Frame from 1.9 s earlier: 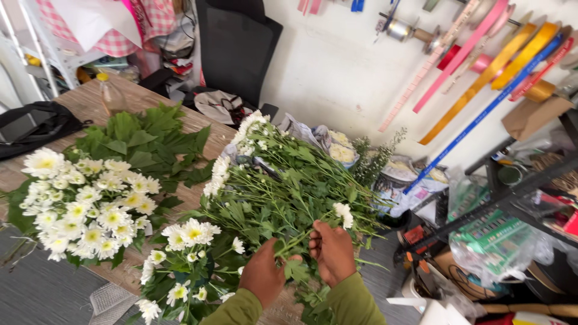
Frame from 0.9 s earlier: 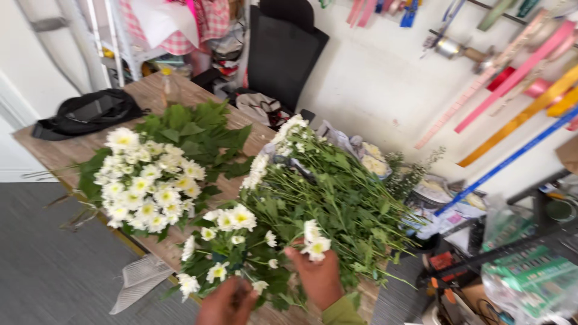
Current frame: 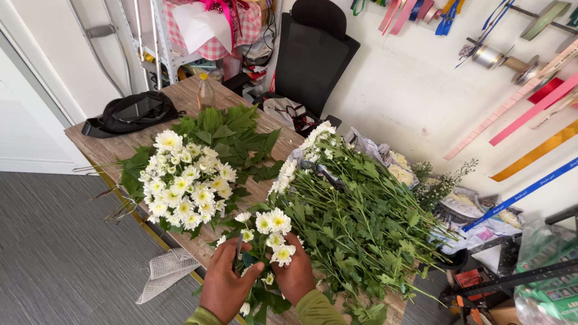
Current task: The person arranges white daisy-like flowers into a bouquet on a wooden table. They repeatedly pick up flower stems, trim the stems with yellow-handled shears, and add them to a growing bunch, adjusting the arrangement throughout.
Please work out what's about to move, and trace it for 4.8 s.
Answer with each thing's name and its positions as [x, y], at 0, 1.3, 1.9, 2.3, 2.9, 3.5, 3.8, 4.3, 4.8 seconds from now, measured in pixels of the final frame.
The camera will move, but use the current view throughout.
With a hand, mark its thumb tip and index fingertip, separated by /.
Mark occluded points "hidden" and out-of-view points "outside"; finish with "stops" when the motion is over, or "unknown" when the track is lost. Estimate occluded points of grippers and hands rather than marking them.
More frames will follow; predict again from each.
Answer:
yellow-handled cutter: [238, 256] hidden [378, 284] [390, 269] [333, 308] [247, 267] [235, 263] [242, 253] [267, 278]
thin green stem with bud: hidden hidden [398, 198] [393, 216] [407, 240] [308, 266] [268, 258] [263, 255] hidden
left hand: [261, 263]/[247, 246] [314, 272]/[325, 298] [356, 242]/[388, 258] [368, 221]/[392, 242] [368, 252]/[360, 263] [260, 273]/[256, 257] [250, 272]/[246, 265] [254, 263]/[250, 256] [287, 275]/[286, 265]
right hand: [271, 260]/[280, 235] [335, 218]/[342, 211] [386, 208]/[392, 218] [405, 211]/[406, 218] [393, 239]/[392, 240] [289, 268]/[298, 248] [264, 266]/[263, 255] [261, 266]/[262, 254] [327, 254]/[358, 233]

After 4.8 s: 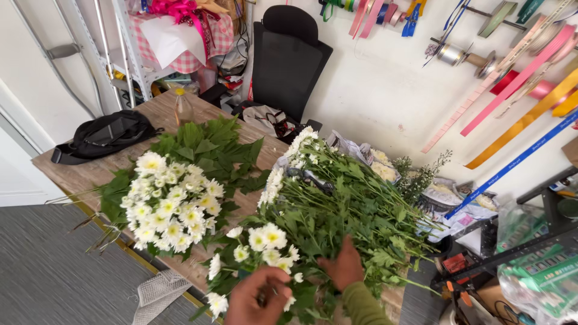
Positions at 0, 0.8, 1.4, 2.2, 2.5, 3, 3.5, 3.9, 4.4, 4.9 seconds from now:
yellow-handled cutter: [264, 296] [303, 287] [330, 281] [326, 259] [240, 297] outside outside outside [202, 296] [184, 284]
long leafy chrysanthemum stem: hidden [322, 199] [335, 170] [434, 193] [280, 243] [183, 306] [141, 281] [223, 285] [238, 244] [226, 229]
short-stemmed white flower: hidden hidden hidden hidden hidden hidden outside [263, 317] [330, 294] [291, 279]
left hand: [285, 290]/[282, 280] [302, 288]/[309, 285] [331, 240]/[336, 235] [350, 264]/[342, 258] [256, 311]/[239, 303] outside outside outside [216, 312]/[210, 266] [196, 294]/[202, 264]
right hand: [321, 261]/[348, 236] [347, 205]/[347, 200] [378, 202]/[376, 197] [405, 258]/[383, 262] [257, 308]/[243, 307] outside outside outside [311, 289]/[313, 282] [280, 284]/[282, 272]

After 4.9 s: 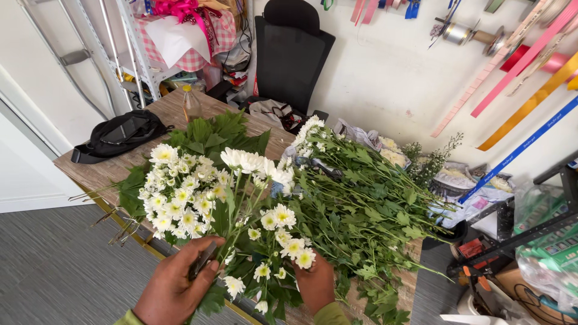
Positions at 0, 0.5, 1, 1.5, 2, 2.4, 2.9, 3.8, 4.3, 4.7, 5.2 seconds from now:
yellow-handled cutter: [203, 259] [193, 265] [211, 277] [203, 276] [226, 299] [193, 269] [194, 260] [177, 257] [163, 241] [208, 268] [239, 285]
long leafy chrysanthemum stem: [239, 208] [233, 210] [256, 236] [232, 241] [249, 248] [231, 224] [230, 208] [228, 231] [209, 205] [239, 240] [274, 243]
short-stemmed white flower: [304, 258] [294, 262] stops
short stem with white bud: hidden hidden hidden outside [300, 250] [321, 198] [290, 230] hidden hidden hidden hidden
short stem with small bud: hidden hidden hidden hidden hidden hidden hidden [247, 260] [248, 268] [260, 274] [295, 274]
left hand: [214, 267]/[219, 240] [212, 268]/[209, 237] [222, 286]/[217, 262] [209, 303]/[206, 283] [223, 317]/[219, 303] [202, 274]/[200, 248] [220, 268]/[209, 238] [174, 266]/[189, 237] [162, 249]/[168, 213] [209, 287]/[209, 265] [232, 295]/[240, 276]
right hand: [294, 263]/[295, 252] [284, 263]/[288, 256] [267, 275]/[262, 272] [267, 324]/[267, 323] [262, 283]/[257, 286] [300, 228]/[300, 228] [294, 245]/[286, 227] [201, 270]/[208, 255] [252, 272]/[246, 274] [246, 276]/[244, 275] [260, 280]/[257, 276]

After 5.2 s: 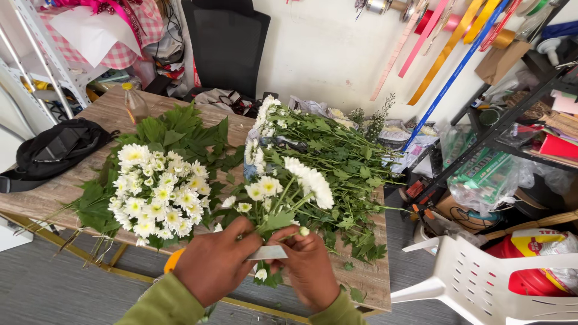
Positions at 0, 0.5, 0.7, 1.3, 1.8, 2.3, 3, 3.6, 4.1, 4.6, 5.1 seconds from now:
yellow-handled cutter: [257, 254] [186, 242] [160, 255] [152, 265] [176, 252] [192, 225] [203, 225] hidden hidden hidden [183, 272]
long leafy chrysanthemum stem: [280, 209] [222, 200] [204, 212] [189, 225] [214, 226] [219, 195] [217, 189] [201, 197] [168, 209] [173, 217] [215, 212]
short stem with small bud: [303, 232] [301, 259] [285, 255] [277, 253] [261, 247] [261, 247] [261, 247] [261, 247] [261, 247] [261, 247] hidden
short-stemmed white flower: hidden hidden hidden hidden hidden [263, 298] [349, 222] [298, 237] [280, 243] [273, 237] [273, 237]
left hand: [254, 264]/[257, 245] [188, 250]/[181, 199] [170, 256]/[168, 237] [163, 264]/[156, 256] [185, 259]/[178, 221] [199, 229]/[194, 218] [213, 236]/[202, 195] [185, 219]/[192, 220] [164, 240]/[166, 225] [159, 246]/[161, 244] [212, 220]/[218, 231]
right hand: [273, 246]/[269, 243] [285, 251]/[289, 248] [274, 249]/[275, 249] [267, 248]/[270, 248] [267, 253]/[273, 239] [243, 276]/[247, 266] [324, 224]/[321, 223] [280, 240]/[297, 226] [270, 244]/[294, 221] [258, 238]/[264, 225] [257, 244]/[280, 221]

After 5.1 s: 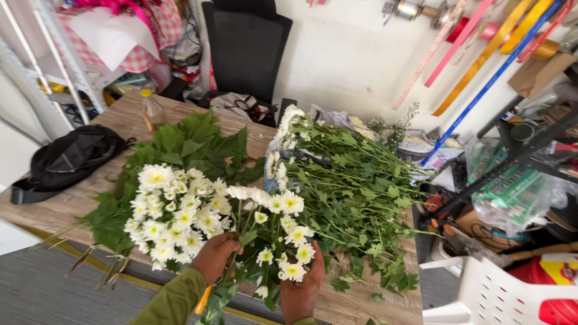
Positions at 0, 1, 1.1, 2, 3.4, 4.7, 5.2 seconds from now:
yellow-handled cutter: [205, 296] [227, 290] [227, 297] [286, 265] hidden hidden [234, 303]
long leafy chrysanthemum stem: [239, 230] [238, 258] [250, 265] [269, 232] [228, 238] [246, 314] [230, 258]
short-stemmed white flower: hidden hidden [276, 240] [334, 243] [312, 208] hidden hidden
short-stemmed white flower: hidden hidden hidden hidden hidden [288, 266] [287, 278]
left hand: [237, 240]/[241, 251] [239, 281]/[240, 277] [245, 290]/[246, 282] [284, 275]/[277, 266] [237, 264]/[221, 256] [225, 310]/[231, 305] [239, 319]/[229, 296]
right hand: [284, 270]/[310, 245] [297, 276]/[296, 270] [281, 273]/[278, 269] [317, 258]/[310, 254] [304, 220]/[302, 205] [285, 257]/[280, 261] [267, 290]/[263, 287]

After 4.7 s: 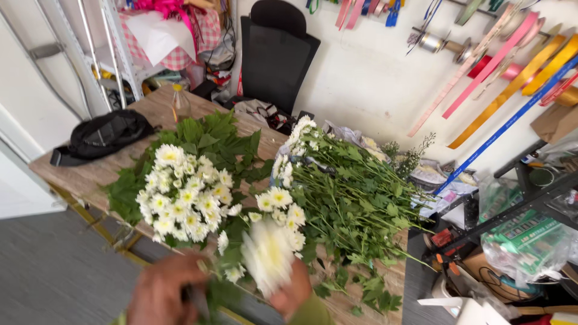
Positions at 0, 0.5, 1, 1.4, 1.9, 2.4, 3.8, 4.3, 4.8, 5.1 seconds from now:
yellow-handled cutter: hidden [208, 272] [158, 279] [138, 281] [144, 281] [208, 293] [210, 284] [176, 264] hidden hidden
long leafy chrysanthemum stem: [217, 284] [214, 232] [168, 240] [145, 243] [148, 241] [236, 269] [212, 266] [163, 279] [194, 273] [192, 292]
short-stemmed white flower: [267, 255] [264, 262] [282, 244] [235, 246] stops
short-stemmed white flower: hidden [240, 204] [197, 206] [176, 207] [177, 203] [270, 248] [259, 278] [344, 279] [306, 296] [277, 292]
left hand: [200, 278]/[205, 271] [210, 286]/[206, 266] [165, 301]/[157, 269] [149, 301]/[141, 267] [154, 291]/[145, 266] [204, 307]/[217, 288] [209, 295]/[203, 280] [187, 281]/[182, 258] [237, 224]/[234, 210] [243, 235]/[243, 230]
right hand: [268, 249]/[263, 252] [243, 271]/[241, 269] [270, 250]/[274, 235] [253, 251]/[252, 247] [250, 252]/[246, 245] [241, 275]/[233, 273] [243, 281]/[239, 283] [327, 276]/[328, 276] [292, 290]/[293, 290] [269, 285]/[276, 278]

